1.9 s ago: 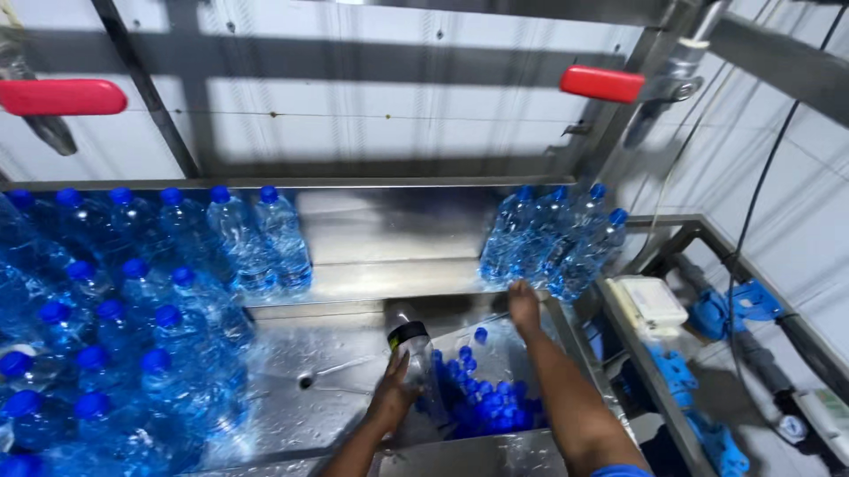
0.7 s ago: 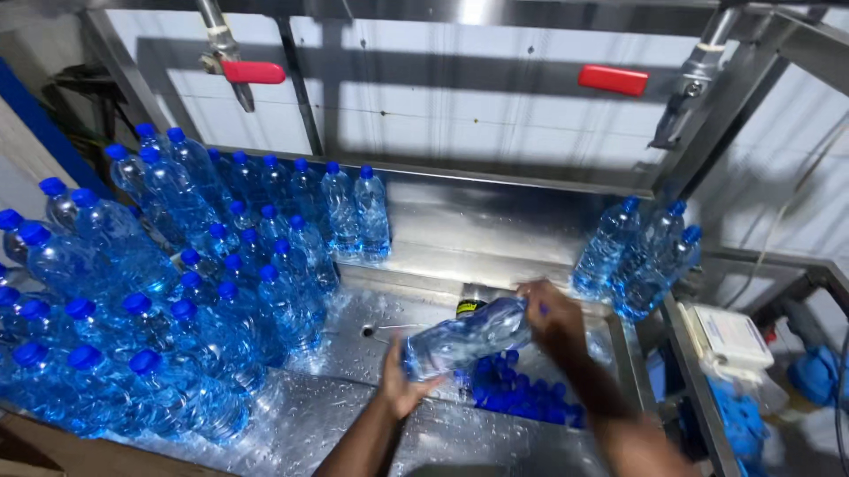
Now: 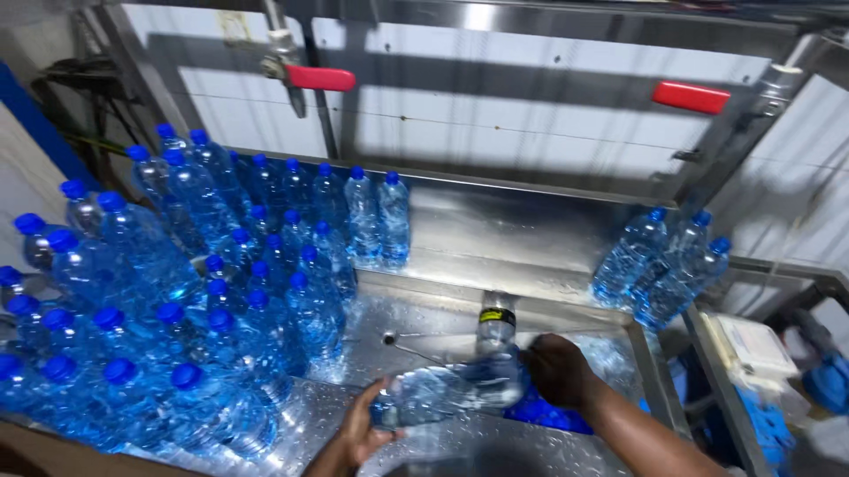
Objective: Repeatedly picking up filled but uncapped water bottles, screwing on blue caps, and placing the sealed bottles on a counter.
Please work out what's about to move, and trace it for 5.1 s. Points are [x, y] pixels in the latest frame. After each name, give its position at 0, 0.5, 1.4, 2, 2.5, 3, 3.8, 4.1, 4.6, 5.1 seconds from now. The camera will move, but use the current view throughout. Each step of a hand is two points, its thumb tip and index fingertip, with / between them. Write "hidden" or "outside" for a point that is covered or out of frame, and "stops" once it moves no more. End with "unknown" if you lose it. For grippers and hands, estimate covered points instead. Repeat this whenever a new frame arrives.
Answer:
filled water bottle with blue cap: [448, 391] [441, 368] [377, 279] [365, 289] [368, 271] stops
filled water bottle with blue cap: [685, 285] [685, 285] [685, 285] [685, 285] [685, 285] [685, 285] [685, 285] [696, 289] [569, 347] [483, 378]
left hand: [383, 378]/[392, 380] [373, 360]/[388, 371] [391, 393]/[392, 355] [390, 406]/[382, 374] [390, 412]/[389, 382] [441, 397]/[446, 387] [445, 406]/[451, 387] [439, 412]/[441, 393] [470, 355]/[482, 368] [416, 357]/[425, 368]
right hand: [518, 359]/[516, 345] [523, 343]/[502, 329] [372, 245]/[389, 244] [352, 258]/[372, 258] [393, 298]/[387, 269] [520, 368]/[514, 362] [741, 235]/[745, 246] [705, 248]/[714, 244] [610, 327]/[606, 322] [574, 366]/[560, 356]

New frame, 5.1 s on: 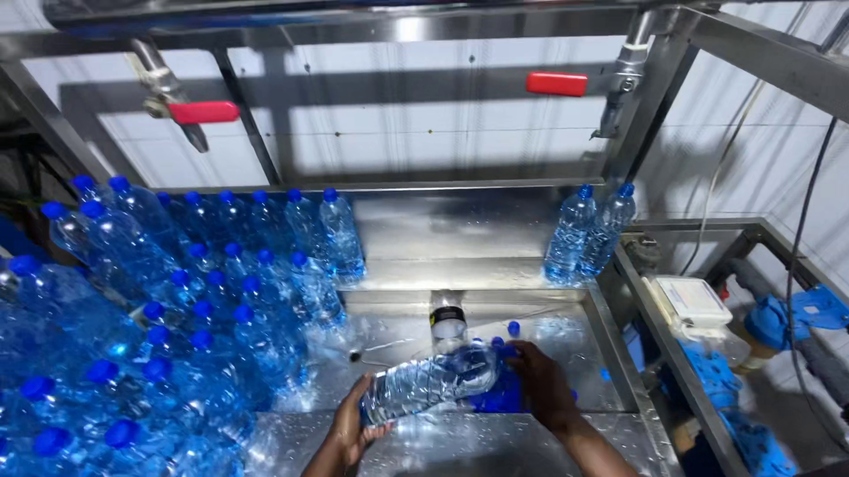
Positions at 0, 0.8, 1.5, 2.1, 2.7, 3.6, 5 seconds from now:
filled water bottle with blue cap: [435, 380] [396, 352] [313, 342] [294, 322] stops
filled water bottle with blue cap: [569, 236] [569, 236] [569, 236] [569, 236] [557, 246] [461, 331] [370, 399]
left hand: [368, 372]/[382, 380] [321, 355]/[323, 333] [347, 382]/[356, 376] [353, 348]/[325, 353] [373, 355]/[349, 350] [359, 368]/[385, 374] [347, 472]/[345, 426]
right hand: [519, 353]/[506, 346] [499, 308]/[486, 322] [306, 314]/[317, 300] [480, 331]/[476, 316] [568, 211]/[571, 214] [490, 303]/[482, 292] [452, 337]/[451, 368]

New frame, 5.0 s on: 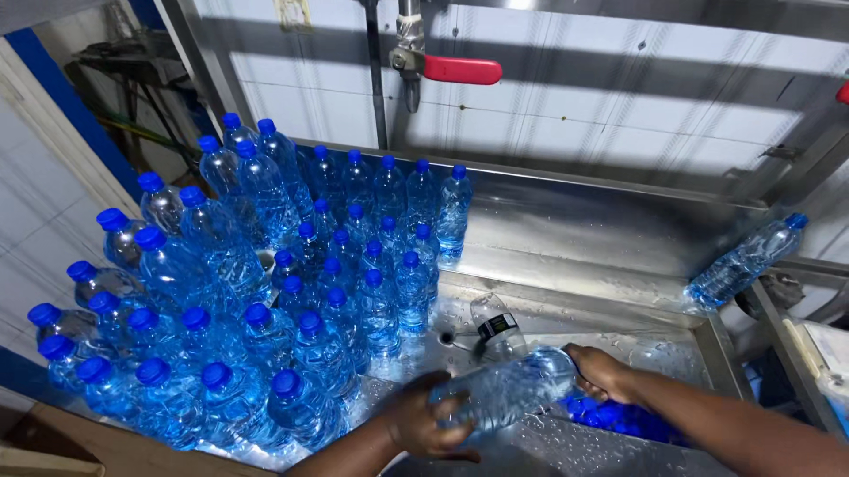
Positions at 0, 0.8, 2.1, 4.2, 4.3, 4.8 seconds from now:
filled water bottle with blue cap: [507, 391] [446, 322] stops
filled water bottle with blue cap: [744, 262] [744, 262] [744, 262] [448, 382] [464, 371] [519, 363]
left hand: [470, 455]/[475, 411] [465, 383]/[455, 350] [461, 394]/[443, 376] [403, 393]/[395, 365] [431, 410]/[422, 379] [447, 391]/[429, 363]
right hand: [568, 341]/[563, 372] [493, 345]/[503, 311] [781, 242]/[788, 234] [483, 308]/[464, 275] [492, 308]/[478, 276] [587, 313]/[559, 320]

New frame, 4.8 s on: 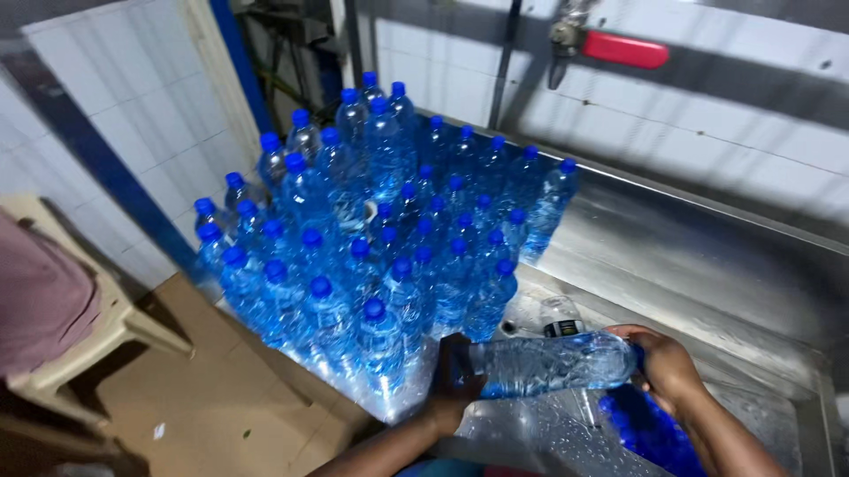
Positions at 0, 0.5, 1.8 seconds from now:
filled water bottle with blue cap: [554, 363] [568, 347] [481, 333]
left hand: [478, 373]/[467, 342] [492, 350]/[480, 308] [394, 411]/[391, 382]
right hand: [643, 339]/[610, 338] [675, 329]/[656, 340] [450, 289]/[452, 286]

